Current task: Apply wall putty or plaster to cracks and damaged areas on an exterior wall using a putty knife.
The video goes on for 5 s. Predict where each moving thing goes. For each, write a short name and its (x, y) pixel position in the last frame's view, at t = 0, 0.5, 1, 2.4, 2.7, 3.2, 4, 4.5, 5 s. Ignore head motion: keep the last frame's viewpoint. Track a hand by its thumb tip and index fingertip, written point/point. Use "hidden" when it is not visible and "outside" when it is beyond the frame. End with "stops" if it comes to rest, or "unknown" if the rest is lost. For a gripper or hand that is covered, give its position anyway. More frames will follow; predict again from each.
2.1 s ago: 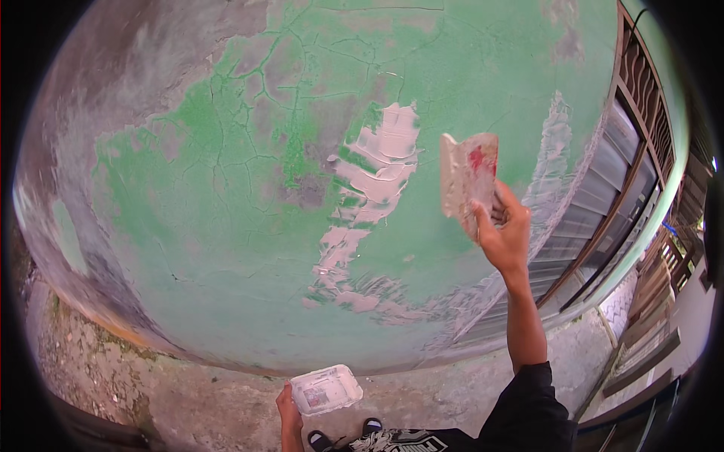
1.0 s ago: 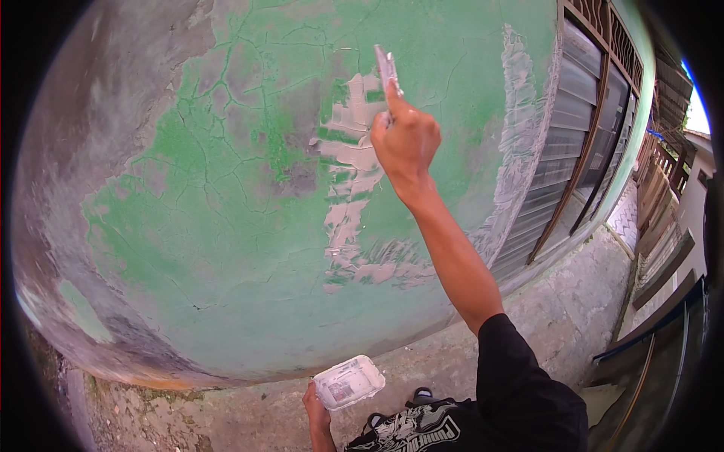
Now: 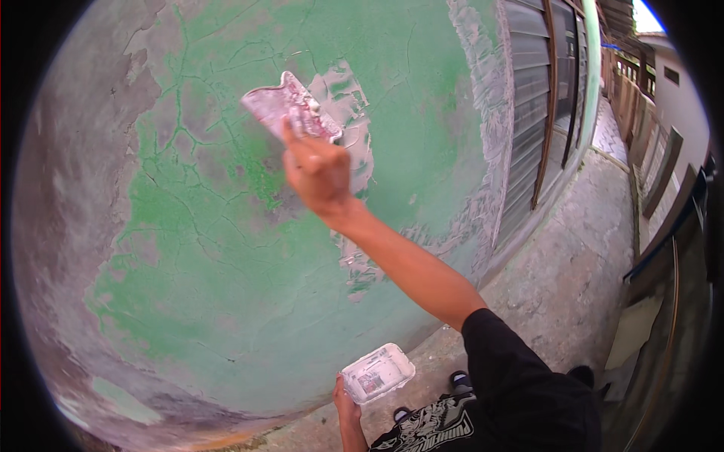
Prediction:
red putty-stained scraper: (290, 112) (344, 105) (358, 121) (368, 130) (374, 127) (343, 153) (295, 170) (307, 151) (301, 78)
clear plastic putty tray: (378, 374) (364, 382) (368, 386) (380, 368) (385, 362) (383, 366) (362, 378) (360, 378) (352, 370)
left hand: (337, 376)/(351, 372) (326, 369)/(341, 371) (330, 372)/(345, 375) (342, 351)/(357, 353) (346, 346)/(361, 350) (348, 345)/(363, 349) (332, 350)/(346, 356) (329, 351)/(343, 358) (336, 344)/(349, 349)
right hand: (293, 151)/(286, 116) (340, 145)/(340, 113) (359, 156)/(361, 124) (369, 161)/(374, 132) (373, 162)/(379, 132) (341, 193)/(344, 158) (292, 208)/(291, 175) (314, 189)/(312, 157) (306, 136)/(314, 82)

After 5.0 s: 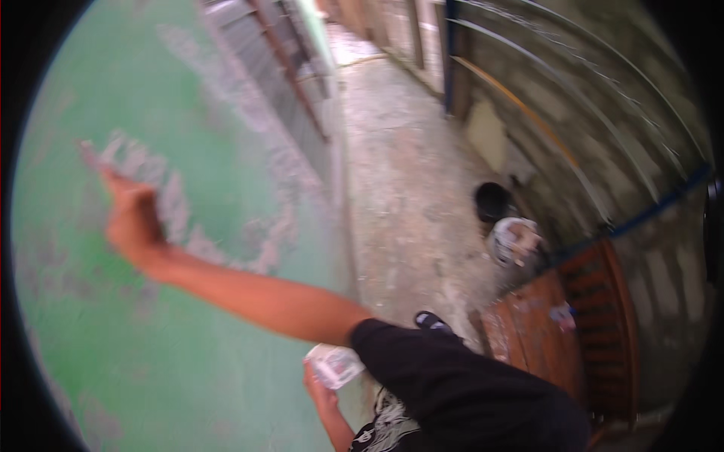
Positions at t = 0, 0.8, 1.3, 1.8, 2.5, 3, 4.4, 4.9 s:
red putty-stained scraper: (96, 164) (100, 209) (100, 159) (103, 124) (96, 120) (72, 176) (45, 139) (76, 107)
clear plastic putty tray: (336, 364) (354, 350) (347, 357) (346, 366) (346, 359) (345, 354) (344, 344) (343, 335)
left hand: (303, 361)/(315, 354) (314, 358)/(327, 354) (308, 370)/(321, 362) (309, 379)/(321, 372) (310, 374)/(321, 366) (310, 368)/(320, 360) (308, 357)/(319, 351) (309, 352)/(319, 345)
right hand: (122, 208)/(105, 159) (124, 226)/(106, 195) (116, 178)/(104, 152) (117, 134)/(111, 106) (112, 141)/(99, 111) (98, 200)/(75, 179) (61, 161)/(50, 132) (89, 130)/(79, 106)

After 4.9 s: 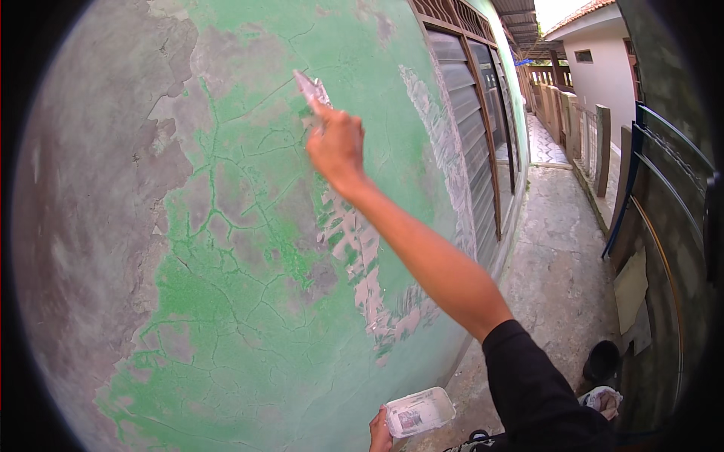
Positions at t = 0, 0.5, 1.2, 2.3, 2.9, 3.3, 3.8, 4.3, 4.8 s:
red putty-stained scraper: (313, 96) (339, 93) (335, 115) (316, 188) (320, 182) (341, 120) (303, 143) (283, 159) (322, 140)
clear plastic putty tray: (420, 412) (425, 408) (437, 405) (423, 426) (421, 432) (421, 426) (427, 416) (428, 413) (433, 408)
left hand: (382, 407)/(394, 407) (388, 406)/(399, 406) (399, 405)/(410, 405) (385, 428)/(397, 427) (382, 433)/(394, 432) (381, 429)/(393, 427) (388, 421)/(399, 419) (390, 418)/(401, 416) (395, 414)/(405, 412)
right hand: (321, 128)/(316, 97) (352, 123)/(343, 88) (357, 150)/(345, 117) (337, 224)/(318, 194) (339, 216)/(322, 186) (358, 145)/(347, 113) (323, 182)/(309, 143) (283, 200)/(266, 162) (333, 178)/(314, 142)

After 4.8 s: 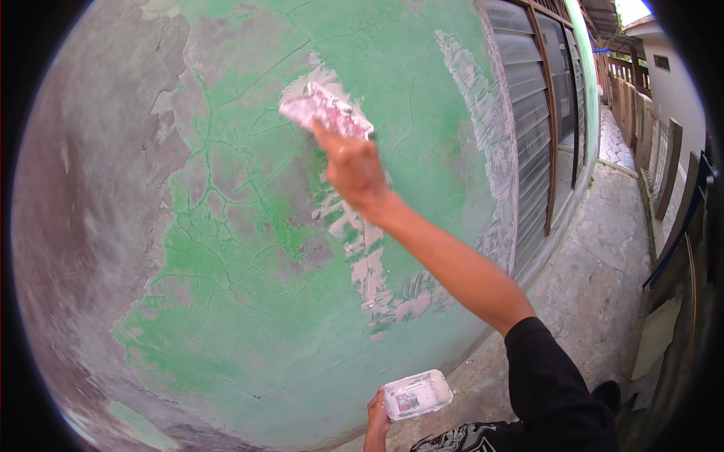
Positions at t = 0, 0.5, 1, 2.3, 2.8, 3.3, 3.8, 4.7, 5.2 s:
red putty-stained scraper: (326, 115) (327, 124) (291, 173) (394, 351) (423, 348) (450, 338) (448, 364) stops
clear plastic putty tray: (417, 395) (418, 393) (415, 396) (410, 397) (411, 407) (409, 380) (425, 361) (428, 369) (424, 368)
left hand: (380, 389)/(391, 390) (381, 388)/(392, 388) (379, 390)/(390, 390) (369, 379)/(386, 382) (373, 387)/(390, 389) (370, 383)/(381, 378) (409, 387)/(403, 373) (428, 398)/(416, 373) (423, 395)/(411, 370)
right hand: (338, 154)/(316, 118) (347, 167)/(322, 131) (289, 213)/(277, 176) (412, 353)/(401, 336) (441, 348)/(428, 333) (458, 349)/(463, 330) (451, 365)/(460, 351) (449, 367)/(454, 355) (453, 361)/(454, 354)

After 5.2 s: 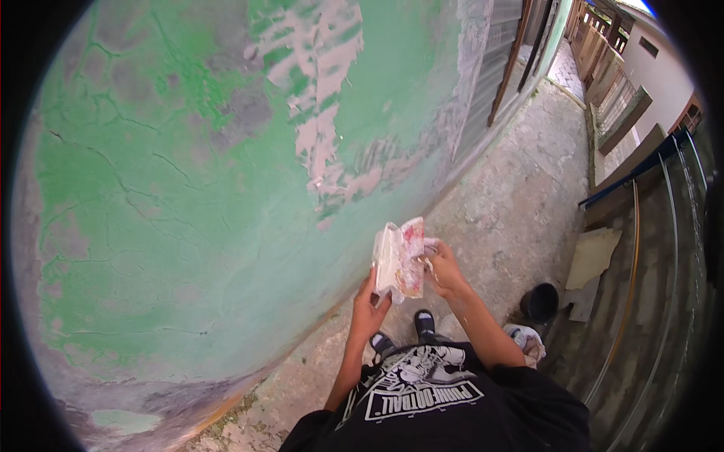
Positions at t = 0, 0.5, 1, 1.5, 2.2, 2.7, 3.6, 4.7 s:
red putty-stained scraper: (409, 258) (401, 208) outside outside outside (276, 26) (346, 11) (371, 10)
clear plastic putty tray: (387, 261) (393, 273) (375, 274) (360, 286) (347, 301) (347, 300) (351, 298) (337, 303)
left hand: (390, 293)/(372, 264) (382, 297)/(371, 273) (364, 300)/(355, 280) (350, 312)/(342, 295) (338, 325)/(331, 308) (337, 325)/(329, 308) (341, 322)/(334, 306) (331, 328)/(322, 312)
right hand: (419, 253)/(418, 244) (426, 214)/(424, 194) (421, 6)/outside (332, 40)/outside (337, 40)/outside (288, 83)/(282, 30) (343, 71)/(343, 22) (364, 34)/(380, 8)

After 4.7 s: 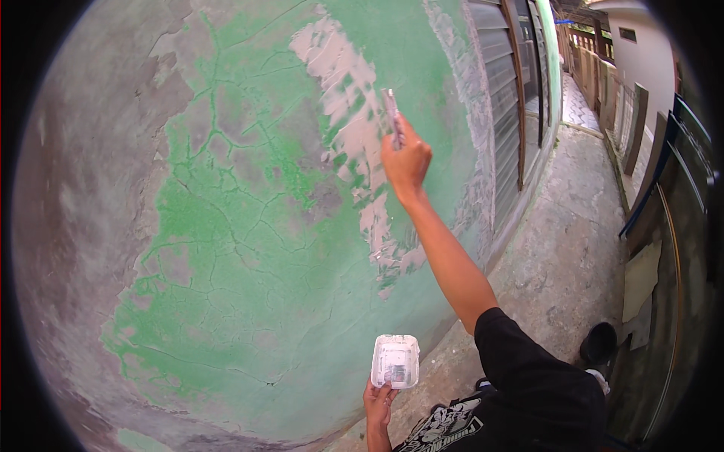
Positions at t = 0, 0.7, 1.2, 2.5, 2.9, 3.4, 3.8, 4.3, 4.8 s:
red putty-stained scraper: (393, 116) (346, 164) (325, 170) (348, 153) (363, 169) (349, 174) (380, 158) (347, 196) (356, 166)
clear plastic putty tray: (395, 362) (415, 347) (420, 348) (416, 358) (414, 359) stops
left hand: (389, 384)/(380, 371) (406, 368)/(397, 353) (410, 367)/(402, 352) (406, 377)/(399, 362) (403, 380)/(396, 364) stops
right hand: (392, 135)/(398, 113) (354, 193)/(352, 163) (323, 199)/(321, 170) (341, 182)/(347, 150) (362, 196)/(363, 165) (342, 205)/(348, 174) (377, 191)/(381, 159) (347, 231)/(345, 199) (355, 199)/(354, 170)

